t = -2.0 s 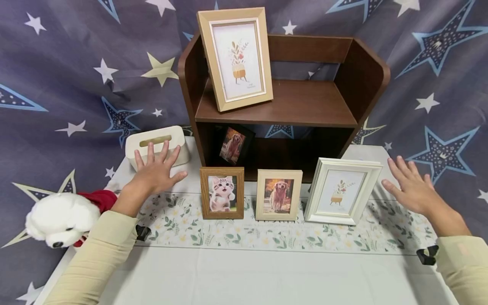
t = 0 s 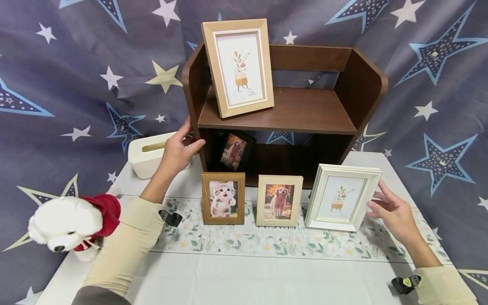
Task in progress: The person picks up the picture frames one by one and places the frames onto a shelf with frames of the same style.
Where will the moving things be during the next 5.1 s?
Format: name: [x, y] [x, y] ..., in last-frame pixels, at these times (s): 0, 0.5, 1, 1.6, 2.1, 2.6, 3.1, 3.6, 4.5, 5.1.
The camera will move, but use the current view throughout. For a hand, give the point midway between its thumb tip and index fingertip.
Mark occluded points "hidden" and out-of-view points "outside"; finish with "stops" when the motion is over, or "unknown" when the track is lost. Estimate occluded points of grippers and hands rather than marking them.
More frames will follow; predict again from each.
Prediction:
white picture frame with plant print: [343, 198] [342, 199] [342, 198] [348, 190] [360, 178] [365, 169] [372, 154] [380, 133] [361, 93] [348, 76]
right hand: [366, 191] [363, 192] [363, 192] [370, 184] [383, 174] [392, 164] [403, 149] [412, 129] [393, 92] [377, 75]

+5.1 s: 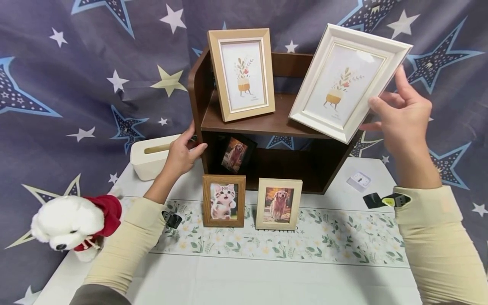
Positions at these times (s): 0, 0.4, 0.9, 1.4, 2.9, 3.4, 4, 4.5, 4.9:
white picture frame with plant print: [346, 83] [336, 82] [330, 78] stops
right hand: [374, 83] [361, 78] [353, 72] [349, 72] [348, 80] [349, 97] [346, 126] [329, 150] [320, 162]

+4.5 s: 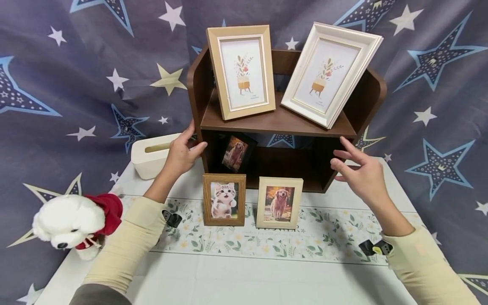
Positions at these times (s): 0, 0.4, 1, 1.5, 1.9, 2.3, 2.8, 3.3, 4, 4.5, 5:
beige picture frame with dog photo: [279, 203] [279, 203] [279, 203] [279, 203] [279, 202] [279, 203] [279, 203] [279, 202] [286, 187] [286, 176] [282, 163]
right hand: [330, 148] [320, 160] [307, 176] [298, 185] [296, 188] [295, 188] [295, 188] [295, 187] [304, 175] [304, 165] [301, 155]

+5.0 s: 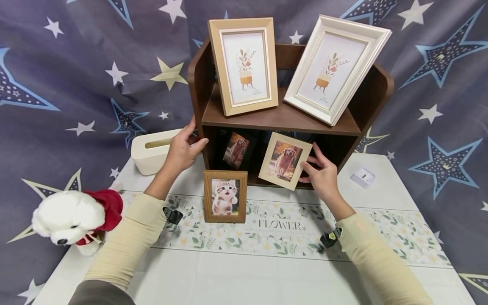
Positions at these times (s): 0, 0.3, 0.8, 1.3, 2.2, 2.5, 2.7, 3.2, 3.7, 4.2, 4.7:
beige picture frame with dog photo: [284, 161] [284, 159] [281, 156] [276, 155] [271, 155] stops
right hand: [303, 152] [301, 149] [297, 148] [292, 149] [285, 148] [284, 147] [284, 147] [283, 147] [284, 146] [289, 147] [285, 154]

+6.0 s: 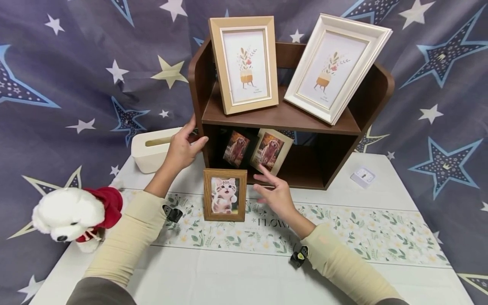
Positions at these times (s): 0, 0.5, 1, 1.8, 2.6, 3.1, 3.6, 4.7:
brown wooden picture frame with kitten photo: [225, 195] [225, 195] [225, 195] [225, 196] [234, 193] [246, 189] [256, 185] [281, 180]
right hand: [252, 174] [242, 177] [240, 178] [239, 178] [250, 175] [262, 173] [273, 170] [300, 168]

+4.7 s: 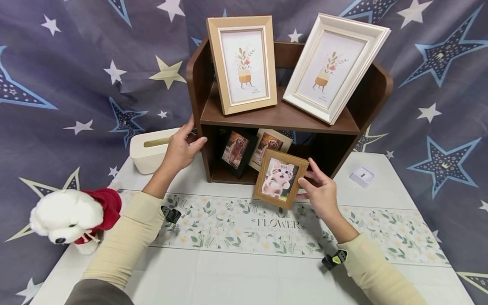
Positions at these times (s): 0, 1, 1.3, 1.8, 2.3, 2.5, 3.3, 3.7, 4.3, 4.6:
brown wooden picture frame with kitten photo: [280, 180] [305, 171] [310, 169] [310, 164] [308, 160] [307, 160] [303, 156] stops
right hand: [299, 168] [326, 164] [329, 163] [328, 161] [326, 158] [324, 157] [319, 153] stops

